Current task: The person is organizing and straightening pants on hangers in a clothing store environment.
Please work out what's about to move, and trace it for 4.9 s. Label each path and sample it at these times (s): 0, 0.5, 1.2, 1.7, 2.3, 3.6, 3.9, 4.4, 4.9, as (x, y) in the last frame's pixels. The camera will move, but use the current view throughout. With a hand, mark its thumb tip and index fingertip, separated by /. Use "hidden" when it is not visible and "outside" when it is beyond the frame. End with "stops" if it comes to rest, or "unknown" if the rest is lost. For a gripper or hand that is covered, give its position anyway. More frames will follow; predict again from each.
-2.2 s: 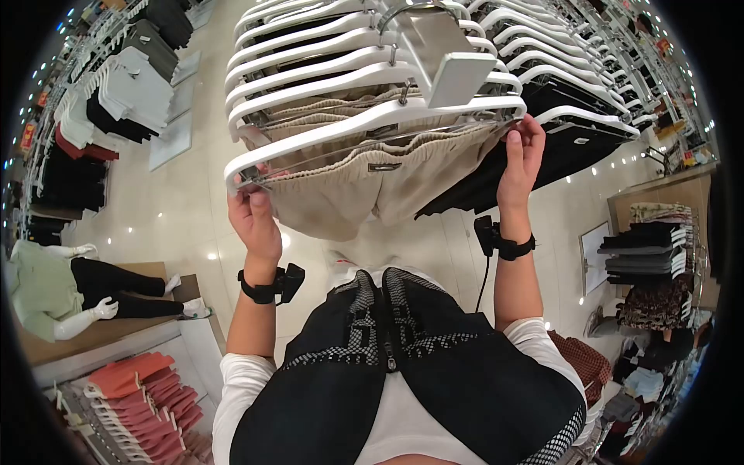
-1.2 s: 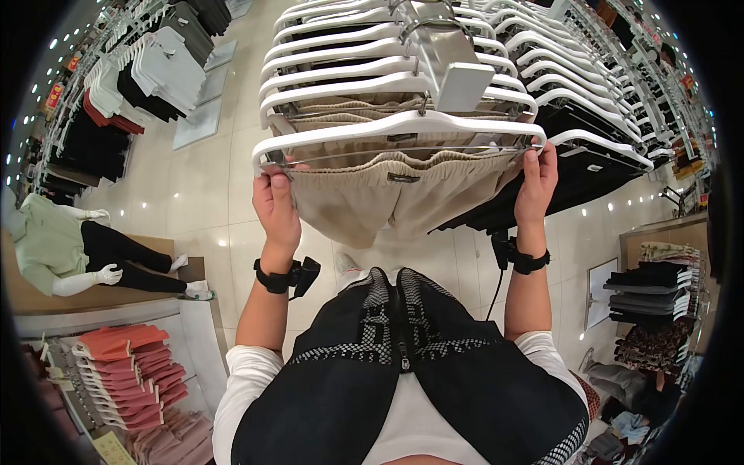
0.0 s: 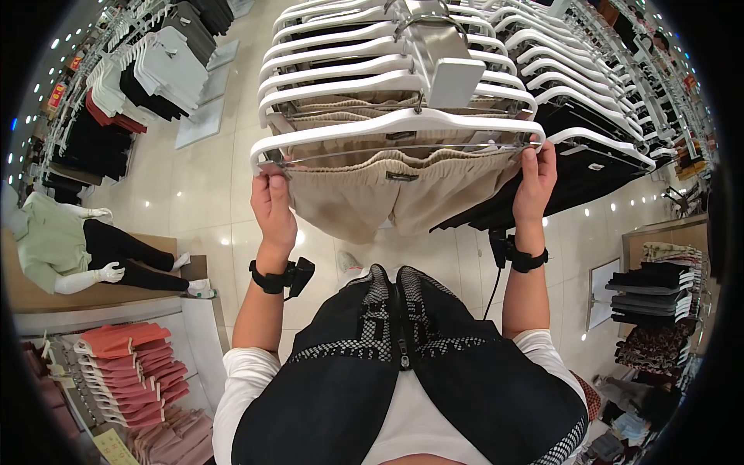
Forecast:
beige pants on white clip hanger: (399, 186) (399, 189) (398, 190) (392, 184) (381, 176) (417, 174) stops
black pants on white clip hanger: (578, 178) (578, 178) (578, 178) (578, 178) (578, 178) (578, 178) (578, 178) (578, 178) (593, 172)
left hand: (274, 178)/(280, 164) (272, 182)/(281, 161) (277, 191)/(282, 178) (279, 177)/(283, 170) (306, 188)/(308, 172) (360, 237)/(341, 225) (478, 240)/(477, 213) (542, 185)/(527, 144) (539, 174)/(521, 136)
right hand: (527, 148)/(526, 137) (526, 151)/(526, 141) (526, 152)/(523, 138) (522, 159)/(531, 146) (501, 231)/(525, 214) (518, 251)/(514, 232) (544, 252)/(542, 235) (593, 235)/(596, 216) (637, 187)/(628, 173)

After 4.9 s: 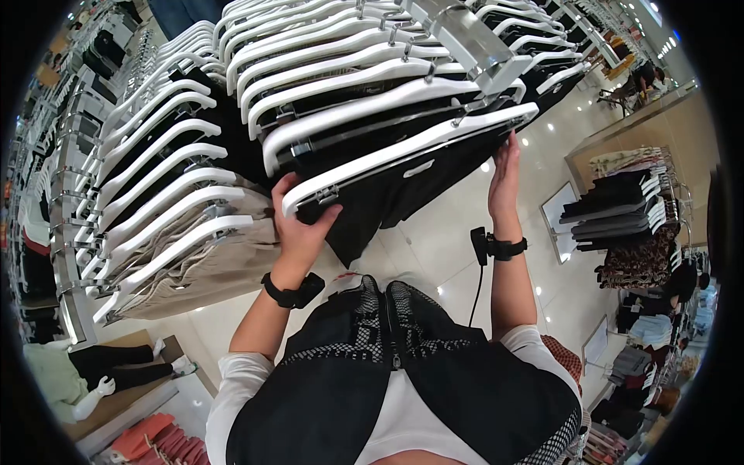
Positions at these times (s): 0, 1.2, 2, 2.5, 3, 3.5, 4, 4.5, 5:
black pants on white clip hanger: (401, 186) (409, 186) (397, 191) (393, 197) (376, 204) (372, 202) (376, 217) (381, 208) (388, 209)
left hand: (339, 211)/(302, 175) (337, 196)/(291, 200) (323, 201)/(282, 202) (357, 218)/(342, 210) (354, 235)/(340, 228) (334, 262)/(359, 248) (350, 304)/(380, 280) (360, 312)/(375, 296) (344, 330)/(361, 312)
right hand: (521, 149)/(508, 128) (511, 79)/(472, 83) (489, 85)/(473, 74) (472, 169)/(464, 152) (443, 214)/(430, 191) (448, 215)/(433, 221) (459, 196)/(443, 217) (464, 235)/(443, 237) (451, 278)/(434, 277)

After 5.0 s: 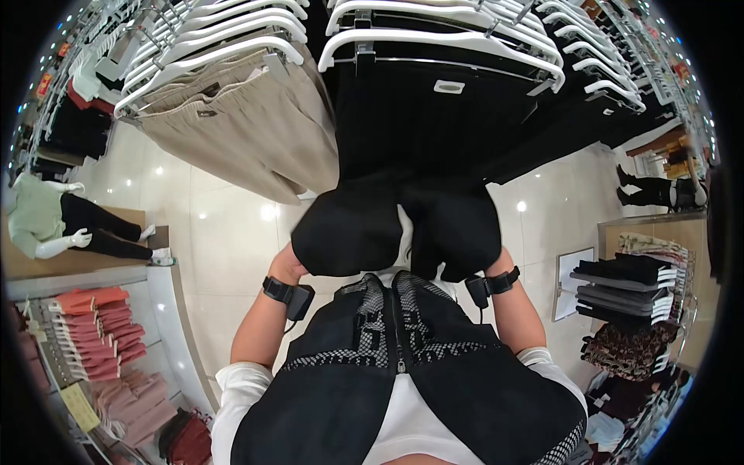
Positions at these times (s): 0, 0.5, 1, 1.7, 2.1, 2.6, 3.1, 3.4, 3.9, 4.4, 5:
black pants on white clip hanger: (418, 145) (422, 145) (424, 139) (432, 130) (427, 136) (418, 140) (435, 139) (434, 123) (429, 131) (433, 133) (402, 137)
left hand: (328, 222)/(353, 216) (337, 223)/(360, 224) (350, 208)/(371, 208) (397, 176)/(419, 173) (389, 186)/(409, 178) (390, 189)/(385, 182) (348, 156)/(345, 156) (353, 142)/(338, 121) (368, 121)/(340, 96) (368, 109)/(348, 101) (411, 148)/(374, 140)
right hand: (453, 225)/(437, 221) (457, 228)/(436, 229) (469, 216)/(448, 216) (494, 183)/(478, 185) (490, 165)/(476, 174) (467, 172)/(455, 175) (461, 168)/(455, 165) (480, 155)/(471, 182) (519, 160)/(518, 153) (529, 141)/(525, 124) (538, 112)/(522, 85)

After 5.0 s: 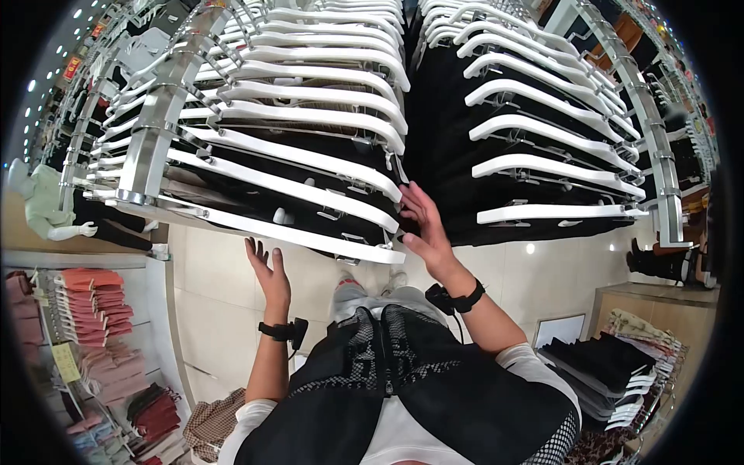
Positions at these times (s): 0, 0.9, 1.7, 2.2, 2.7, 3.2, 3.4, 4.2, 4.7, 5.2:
black pants on white clip hanger: (273, 236) (293, 231) (296, 231) (282, 237) (270, 227) (272, 234) stops
black pants on white clip hanger: (541, 230) (541, 230) (541, 230) (541, 230) (541, 230) (541, 230) (541, 230) (557, 241) (585, 260) (595, 254)
left hand: (275, 250)/(247, 237) (244, 250)/(234, 234) (261, 227)/(258, 214) (279, 240)/(277, 240) (327, 249)/(316, 247) (395, 275)/(392, 268) (416, 268)/(413, 225) (460, 242)/(432, 208) (412, 244)/(413, 210) (421, 218)/(423, 192)
right hand: (404, 238)/(404, 189) (403, 180)/(405, 170) (431, 241)/(436, 212) (437, 247)/(425, 211) (443, 270)/(422, 234) (453, 257)/(443, 240) (485, 257)/(482, 239) (584, 248)/(599, 216) (601, 214)/(589, 202) (612, 197)/(601, 177)

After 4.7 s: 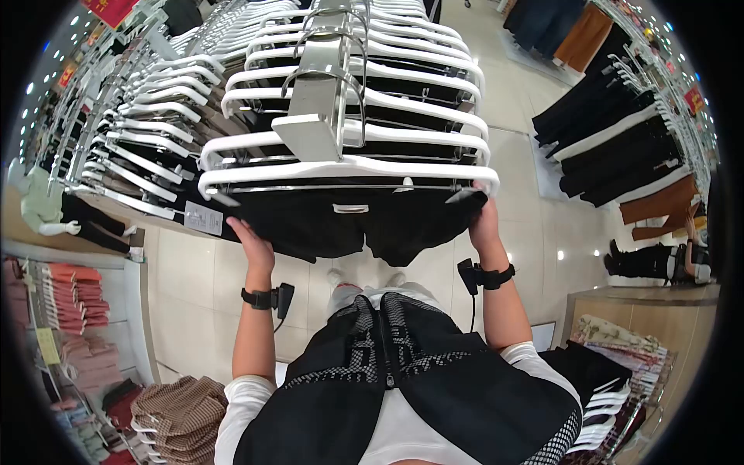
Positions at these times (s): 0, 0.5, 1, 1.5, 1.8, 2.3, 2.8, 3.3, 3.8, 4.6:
black pants on white clip hanger: (355, 227) (371, 218) (385, 198) (368, 194) (402, 200) stops
left hand: (226, 219)/(247, 196) (234, 199)/(257, 180) (242, 194)/(253, 179) (243, 207)/(250, 193) (244, 219)/(245, 206) (321, 244)/(308, 237) (376, 237)/(352, 233) (373, 226)/(369, 226) (268, 318)/(259, 303) (203, 317)/(208, 313)
right hand: (475, 187)/(459, 177) (486, 164)/(474, 144) (491, 144)/(476, 126) (492, 137)/(459, 146) (486, 107)/(454, 112) (464, 106)/(451, 123) (436, 122)/(431, 128) (437, 179)/(429, 166) (387, 281)/(387, 268) (256, 276)/(262, 269)

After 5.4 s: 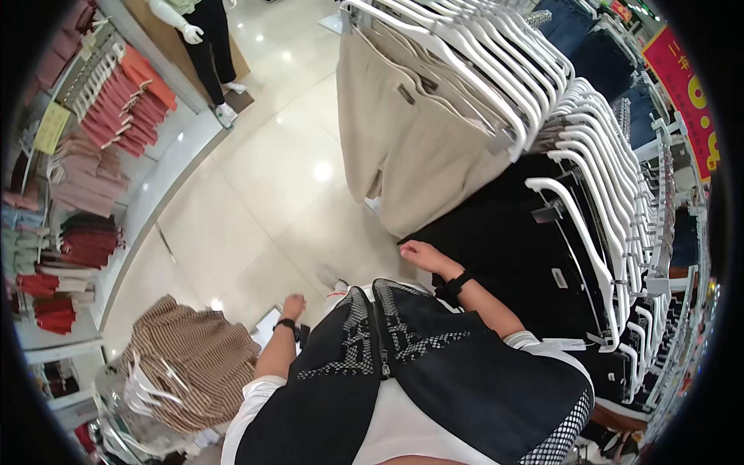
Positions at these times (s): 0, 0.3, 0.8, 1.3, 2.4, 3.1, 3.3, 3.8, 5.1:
left hand: (300, 295)/(304, 300) (275, 225)/(278, 229) (238, 197)/(241, 203) (238, 149)/(239, 155) (343, 27)/(342, 32) (423, 9)/(422, 13) (462, 9)/(461, 13) (463, 15)/(459, 15) (574, 93)/(576, 102)
right hand: (402, 253)/(402, 249) (361, 223)/(364, 220) (306, 134)/(308, 135) (328, 83)/(330, 87) (426, 56)/(430, 64) (453, 27)/(461, 37) (460, 31)/(464, 42) (467, 54)/(462, 65) (583, 52)/(591, 52)

